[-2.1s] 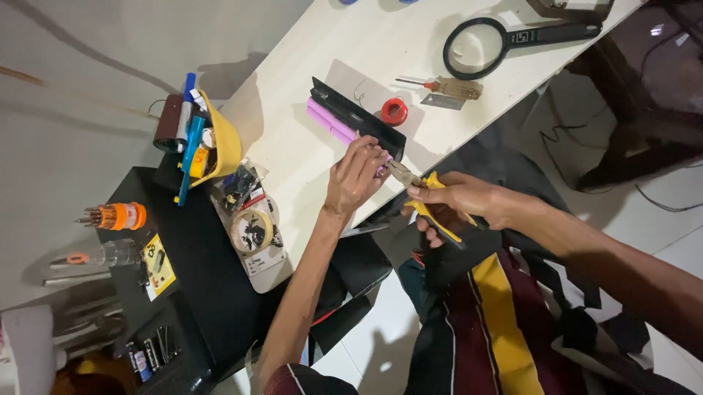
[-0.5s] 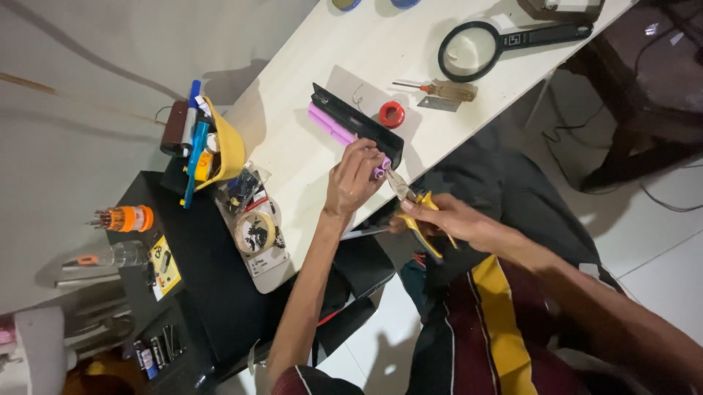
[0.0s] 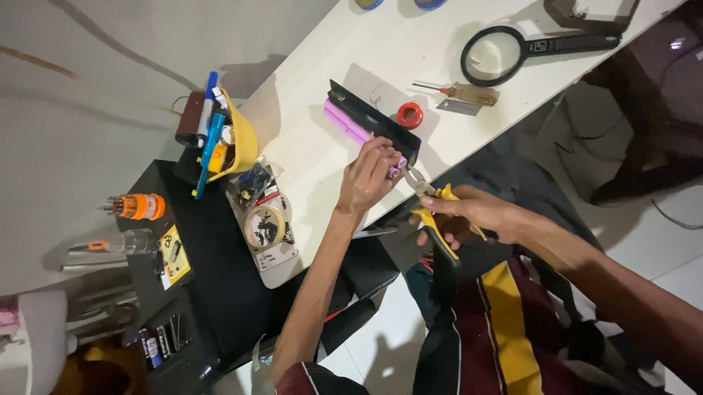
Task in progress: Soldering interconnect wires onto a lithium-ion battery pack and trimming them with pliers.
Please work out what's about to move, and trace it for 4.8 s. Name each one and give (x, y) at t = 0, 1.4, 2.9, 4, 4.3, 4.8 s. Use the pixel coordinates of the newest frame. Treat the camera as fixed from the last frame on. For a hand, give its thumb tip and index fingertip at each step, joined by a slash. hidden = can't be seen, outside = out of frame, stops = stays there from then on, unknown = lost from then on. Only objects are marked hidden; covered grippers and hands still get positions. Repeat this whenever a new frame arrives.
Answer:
yellow-handled pliers: (434, 204) (428, 201) (430, 205) (443, 182) (443, 183) (448, 195)
right hand: (410, 199)/(424, 224) (412, 189)/(418, 214) (405, 197)/(417, 222) (427, 198)/(450, 199) (435, 199)/(444, 183) (418, 205)/(430, 222)

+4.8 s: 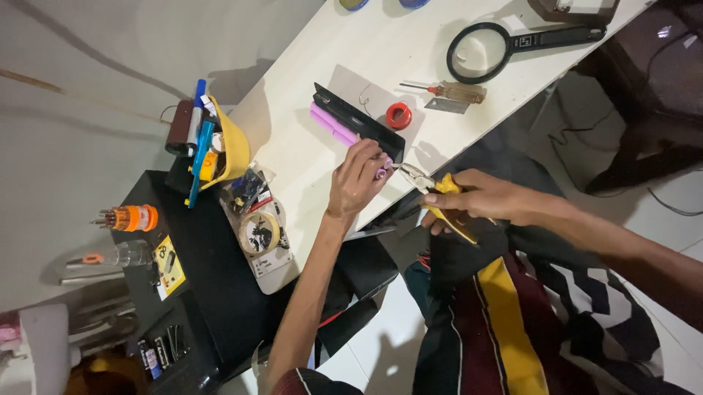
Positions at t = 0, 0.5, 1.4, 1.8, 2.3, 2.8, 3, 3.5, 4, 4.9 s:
pink battery pack in black casing: (356, 129) (359, 127) (354, 126) (356, 124) (356, 122) (352, 122) (346, 124) stops
yellow-handled pliers: (439, 195) (445, 192) (441, 193) (439, 193) (440, 195) (476, 121) (469, 141) (441, 152) (423, 143) (434, 136)
left hand: (391, 158)/(384, 157) (390, 164)/(380, 157) (379, 161)/(367, 149) (383, 158)/(375, 146) (384, 159)/(378, 144) (380, 161)/(373, 150) (368, 161)/(360, 151) stops
right hand: (409, 206)/(422, 223) (422, 202)/(431, 219) (418, 203)/(429, 221) (416, 204)/(428, 220) (423, 202)/(430, 220) (458, 137)/(466, 100) (454, 159)/(462, 136) (433, 170)/(431, 135) (416, 168)/(407, 135) (363, 167)/(372, 172)

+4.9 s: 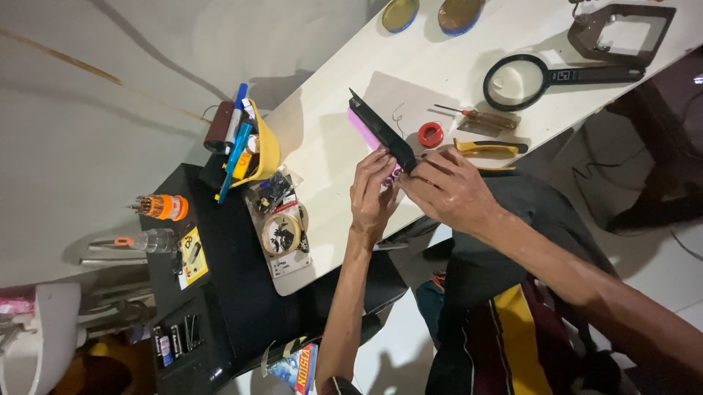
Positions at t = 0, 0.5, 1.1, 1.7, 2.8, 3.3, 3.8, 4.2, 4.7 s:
pink battery pack in black casing: (380, 135) (374, 136) (369, 139) (375, 143) (394, 138) (395, 141) (399, 143) (394, 146) (387, 147)
small screwdriver with amber handle: (480, 117) (480, 117) (460, 115) (437, 176) (440, 179) (445, 189) (475, 165) (425, 146) (419, 146)
left hand: (400, 171)/(397, 159) (391, 165)/(385, 154) (374, 154)/(364, 150) (379, 154)/(370, 153) (409, 153)/(401, 153) (413, 162)/(412, 161) (425, 169)/(423, 163) (419, 176)/(402, 166) (412, 191)/(377, 168)
right hand: (398, 178)/(406, 184) (429, 153)/(431, 148) (458, 128)/(450, 114) (422, 189)/(409, 168) (448, 199)/(433, 177) (446, 206)/(436, 185) (454, 176)/(471, 183) (411, 155)/(440, 163) (414, 153)/(435, 169)

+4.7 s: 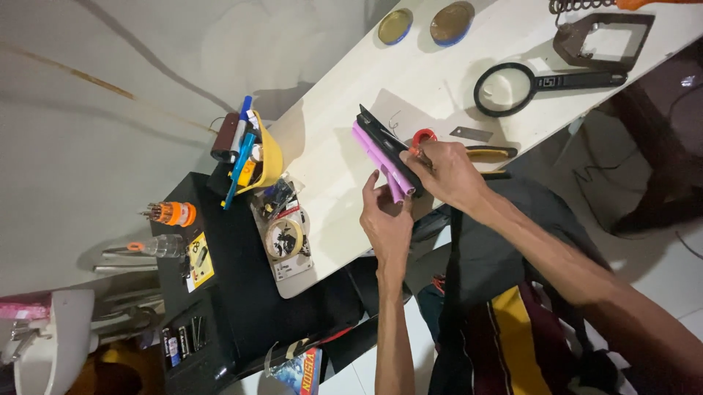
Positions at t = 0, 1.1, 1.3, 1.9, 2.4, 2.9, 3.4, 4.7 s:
pink battery pack in black casing: (386, 154) (368, 163) (362, 174) (358, 177) (360, 174) (361, 167) (368, 168) (394, 161)
small screwdriver with amber handle: (416, 153) (408, 163) (405, 161) (415, 175) (425, 178) hidden hidden hidden
left hand: (410, 195)/(376, 174) (394, 177)/(391, 175) (393, 177)/(385, 171) (386, 178)/(375, 180) (389, 178)/(377, 182) (397, 185)/(386, 188) (400, 185)/(388, 184) (401, 179)/(382, 167)
right hand: (410, 159)/(431, 174) (394, 169)/(413, 175) (388, 170)/(405, 174) (422, 183)/(410, 173) (433, 182)/(427, 187) (410, 174)/(417, 189) (409, 170)/(412, 175) (413, 200)/(419, 192)

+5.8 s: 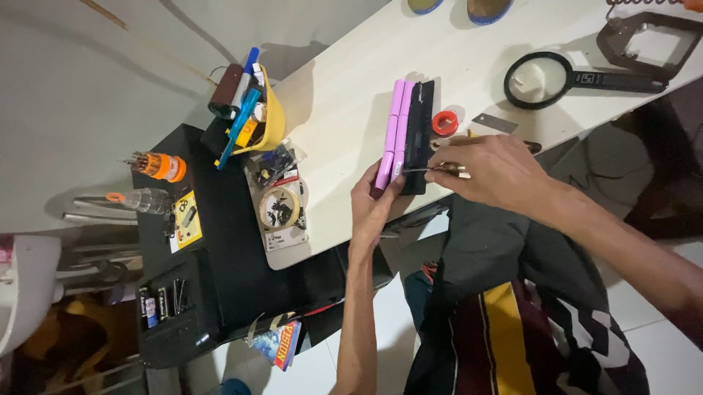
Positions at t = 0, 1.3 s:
small screwdriver with amber handle: (445, 169) (455, 143)
right hand: (435, 174)/(433, 169) (447, 161)/(451, 139)

